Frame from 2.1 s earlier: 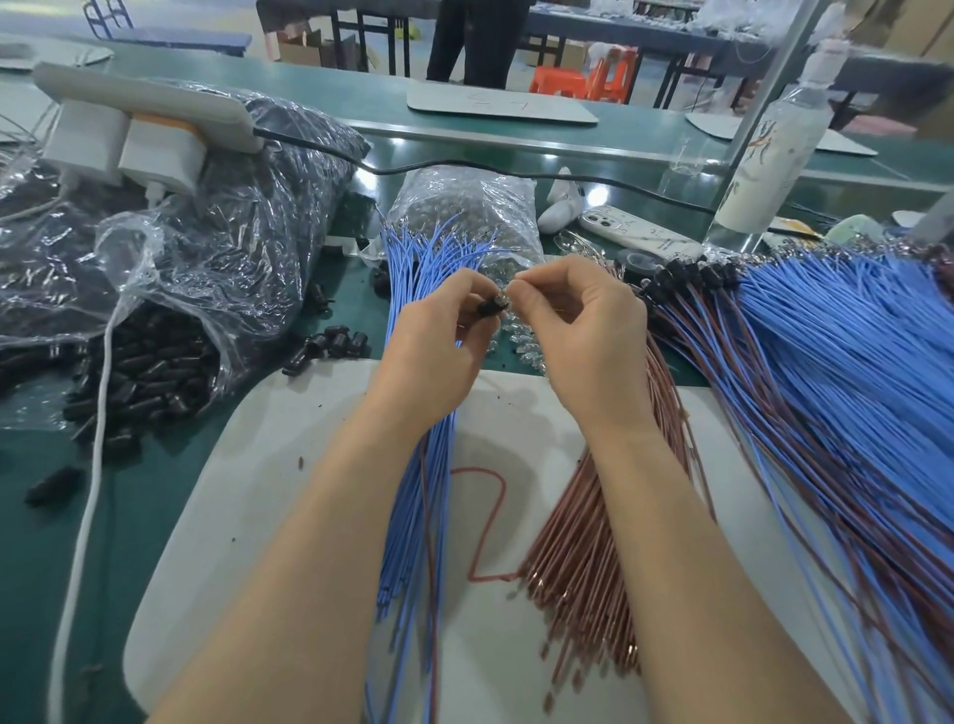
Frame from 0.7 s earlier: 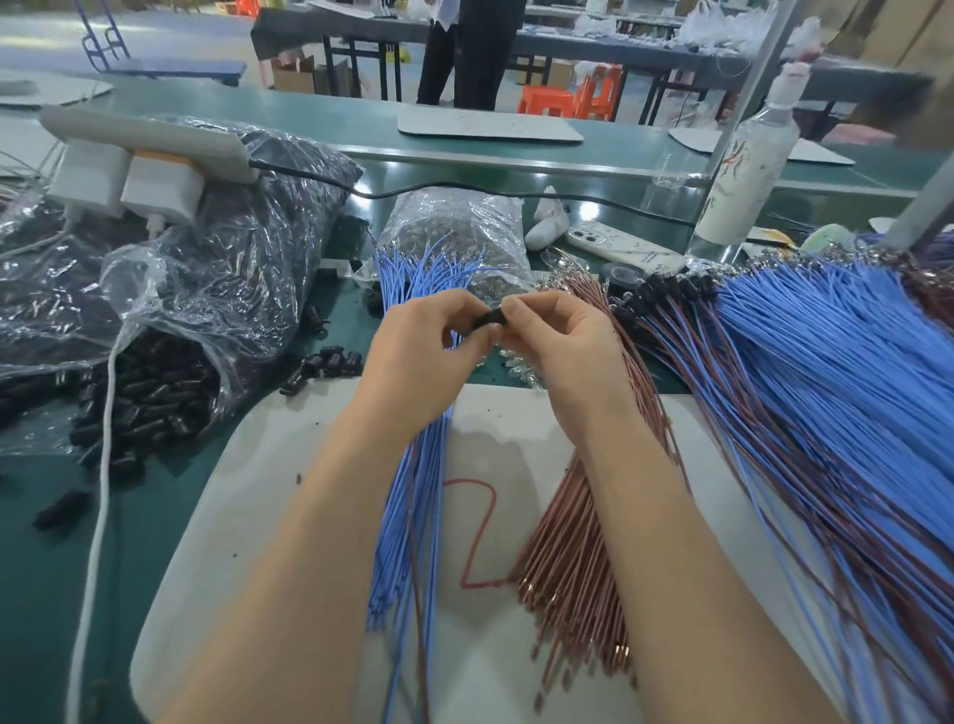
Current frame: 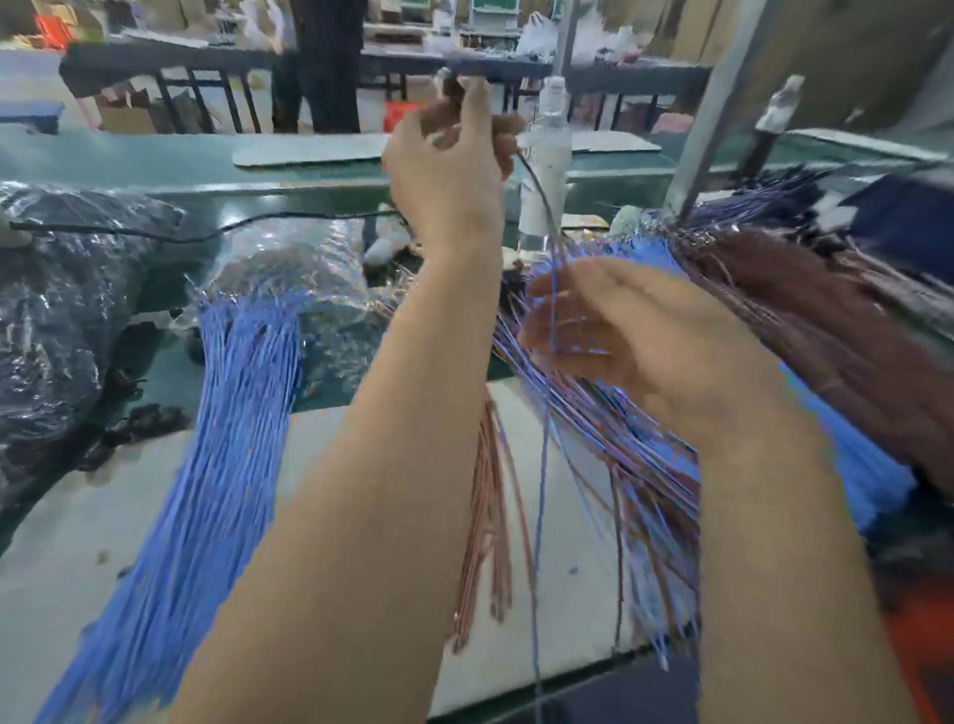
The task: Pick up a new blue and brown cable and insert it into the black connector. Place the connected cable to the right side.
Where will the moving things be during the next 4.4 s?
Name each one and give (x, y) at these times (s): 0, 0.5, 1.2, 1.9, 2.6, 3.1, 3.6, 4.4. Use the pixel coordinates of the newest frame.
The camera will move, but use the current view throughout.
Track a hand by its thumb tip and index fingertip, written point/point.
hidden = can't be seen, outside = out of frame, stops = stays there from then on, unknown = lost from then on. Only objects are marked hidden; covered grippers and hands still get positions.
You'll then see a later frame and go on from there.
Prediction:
black connector with blue and brown wires: (453, 93) (520, 316) hidden hidden hidden hidden hidden hidden
small black connector: hidden hidden hidden (103, 321) (221, 274) (260, 353) (336, 366) (296, 349)
single blue wire: hidden hidden hidden hidden (284, 484) (465, 393) (439, 271) (446, 255)
left hand: (475, 90)/(471, 109) (551, 324)/(537, 344) outside (65, 299)/(64, 299) (237, 269)/(235, 277) (253, 338)/(262, 346) (337, 360)/(347, 365) (304, 357)/(307, 341)
right hand: (566, 263)/(533, 290) (585, 361)/(582, 354) (184, 400)/(166, 394) (126, 312)/(141, 294) (265, 426)/(266, 420) (349, 273)/(322, 271) (416, 288)/(410, 288) (383, 277)/(367, 287)

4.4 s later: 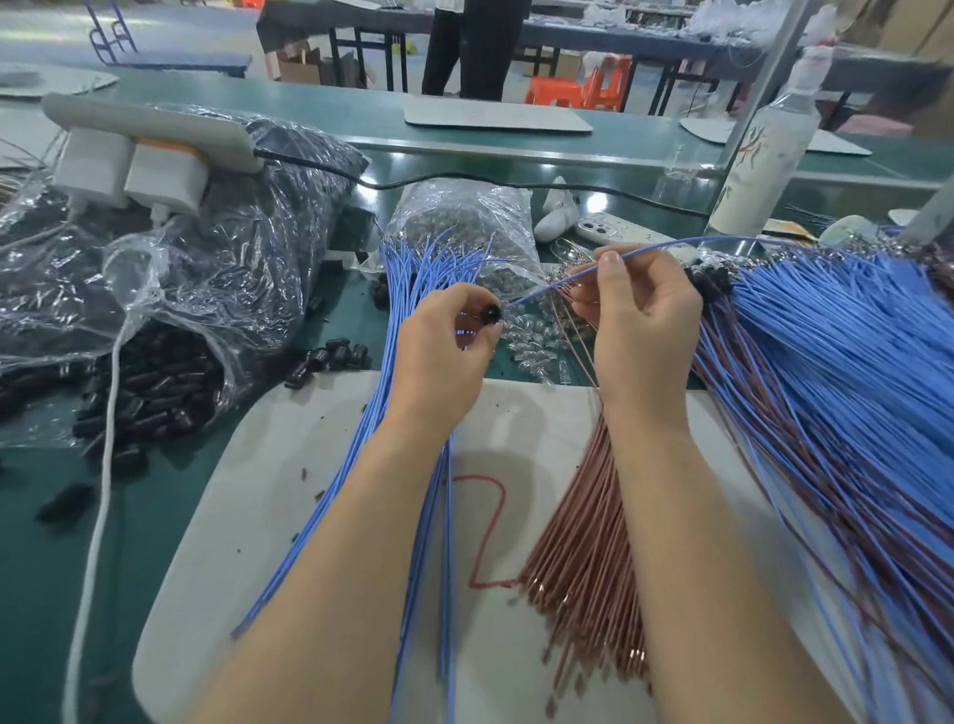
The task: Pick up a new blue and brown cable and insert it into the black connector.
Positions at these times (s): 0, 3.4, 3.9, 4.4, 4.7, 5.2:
small black connector: (489, 313) hidden hidden (467, 290) (456, 295) (482, 300)
single blue wire: (701, 239) (514, 495) (513, 498) (486, 491) (469, 500) (475, 512)
right hand: (608, 253)/(595, 261) (494, 343)/(490, 362) (500, 342)/(486, 360) (510, 338)/(516, 360) (583, 373)/(582, 350) (589, 359)/(585, 370)

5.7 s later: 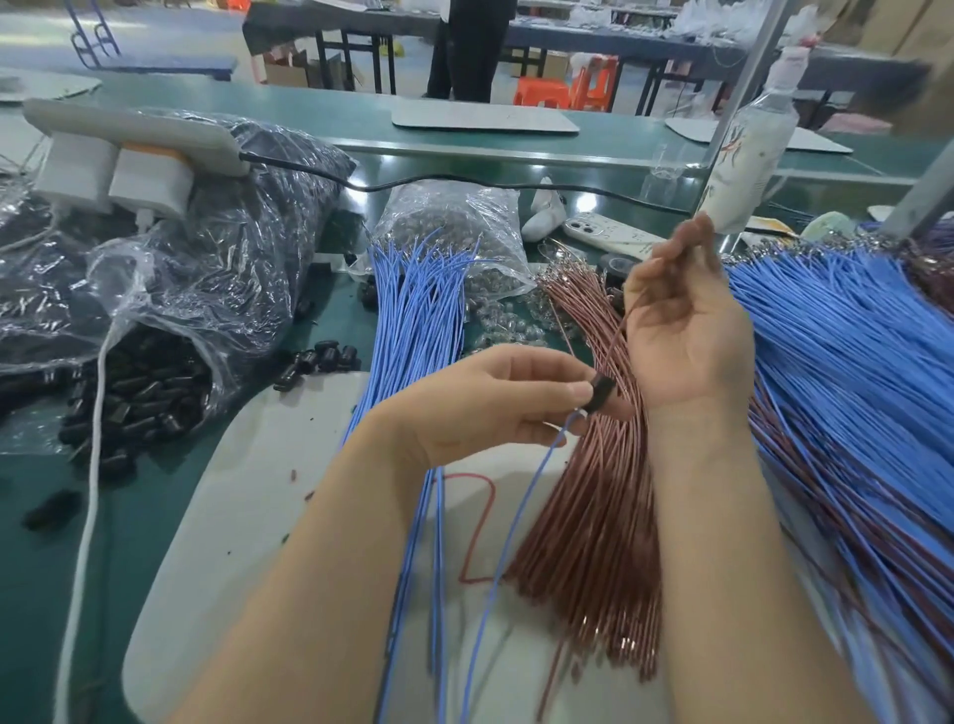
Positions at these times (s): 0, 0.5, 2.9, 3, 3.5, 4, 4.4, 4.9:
small black connector: (598, 391) (536, 352) (452, 282) (467, 284) (478, 287) (480, 284) (467, 282) (460, 300)
single blue wire: (504, 552) (467, 519) (453, 496) (460, 500) (458, 498) (448, 501) (444, 504) (454, 501)
single brown wire: (683, 246) (596, 286) (431, 497) (437, 501) (435, 498) (456, 501) (488, 503) (478, 501)
left hand: (589, 398)/(610, 399) (532, 359)/(546, 356) (452, 293)/(464, 294) (464, 293)/(474, 292) (473, 293)/(481, 289) (472, 290)/(483, 286) (459, 287)/(474, 269) (468, 310)/(475, 288)
right hand: (686, 243)/(687, 210) (576, 291)/(569, 289) (438, 311)/(447, 323) (462, 318)/(479, 331) (465, 335)/(477, 348) (474, 348)/(473, 358) (474, 374)/(479, 388) (512, 346)/(507, 343)

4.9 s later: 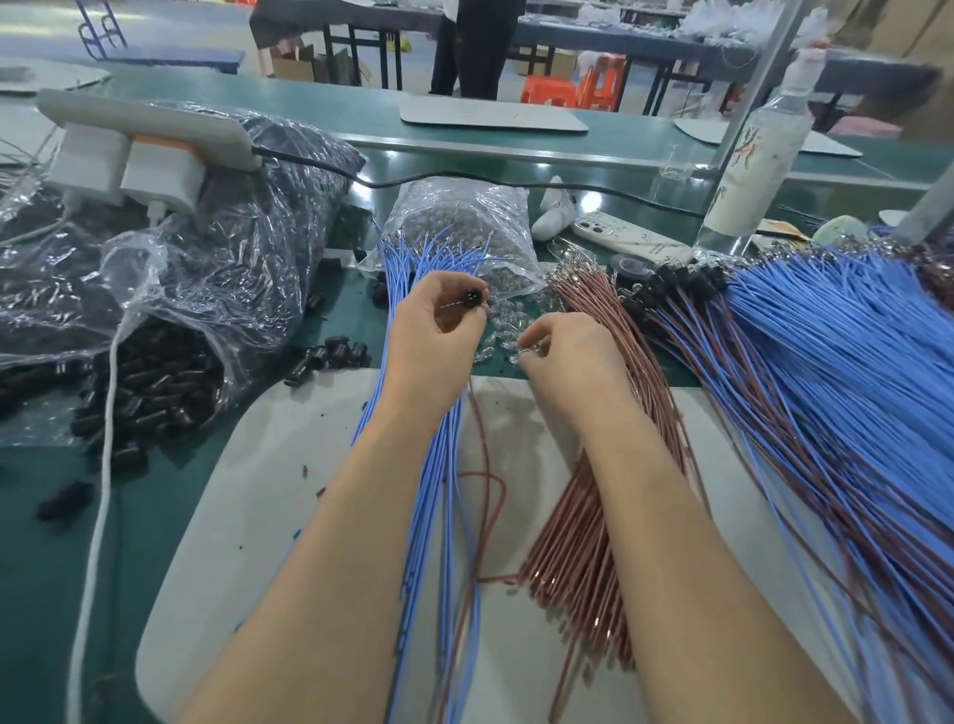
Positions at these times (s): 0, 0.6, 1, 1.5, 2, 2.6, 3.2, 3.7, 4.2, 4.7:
small black connector: (471, 299) (482, 304) (475, 294) (472, 295) (525, 306) (524, 310) (519, 304) (508, 313) (514, 317) (528, 332)
single blue wire: (462, 500) (460, 503) (460, 504) (462, 503) (449, 509) (461, 517) (459, 516) (471, 515) (451, 517) (442, 527)
single brown wire: (486, 500) (485, 495) (485, 497) (487, 495) (485, 508) (484, 517) (485, 509) (494, 507) (487, 517) (455, 527)
small clear plastic insert: hidden hidden hidden hidden hidden hidden hidden (525, 305) (530, 309) (541, 325)
left hand: (478, 309)/(486, 287) (484, 315)/(497, 294) (481, 307)/(492, 283) (476, 308)/(486, 284) (506, 327)/(517, 299) (495, 327)/(508, 329) (513, 329)/(527, 306) (509, 321)/(518, 308) (513, 326)/(528, 307) (527, 336)/(537, 325)
right hand: (521, 345)/(516, 342) (500, 342)/(504, 341) (534, 326)/(522, 326) (510, 315)/(520, 315) (509, 306)/(516, 298) (501, 311)/(511, 314) (506, 303)/(502, 319) (532, 310)/(524, 294) (541, 308)/(532, 301) (542, 325)/(535, 316)

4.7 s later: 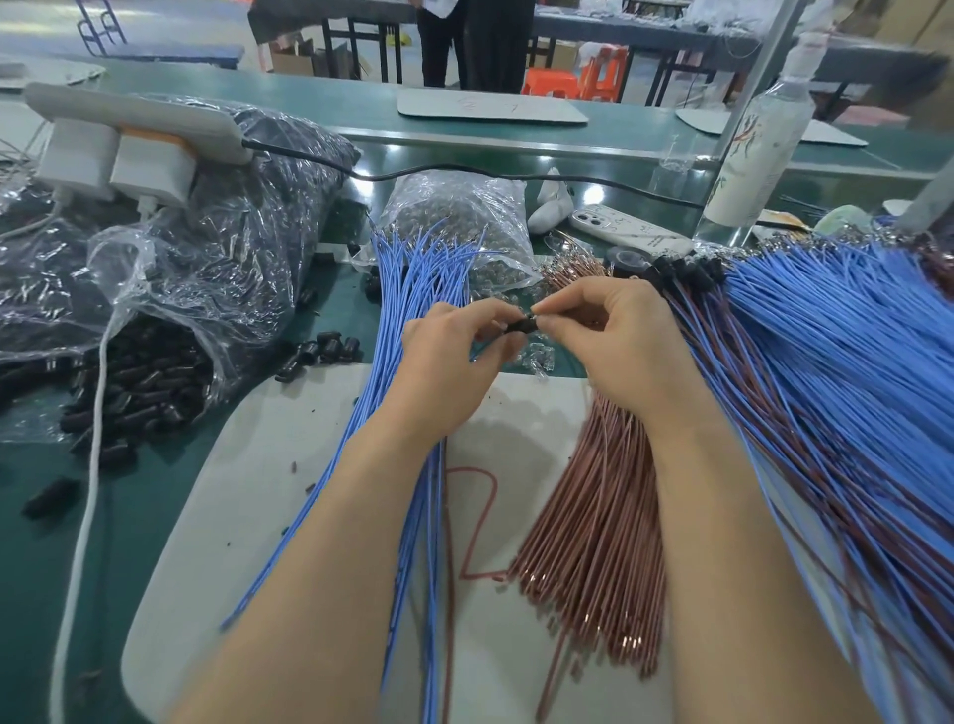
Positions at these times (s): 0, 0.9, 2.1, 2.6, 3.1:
small black connector: (522, 325) (499, 314) (508, 323) (508, 327) (556, 172)
single blue wire: (435, 522) (438, 522) (421, 524) (419, 524) (475, 454)
single brown wire: (449, 522) (454, 514) (430, 524) (425, 524) (486, 455)
small clear plastic insert: (535, 318) (520, 311) (516, 316) (520, 319) hidden
left hand: (521, 330)/(531, 319) (498, 327)/(509, 309) (505, 334)/(520, 331) (508, 334)/(513, 331) (561, 183)/(561, 174)
right hand: (536, 318)/(529, 309) (529, 304)/(531, 295) (521, 324)/(514, 312) (522, 318)/(521, 320) (554, 235)/(497, 252)

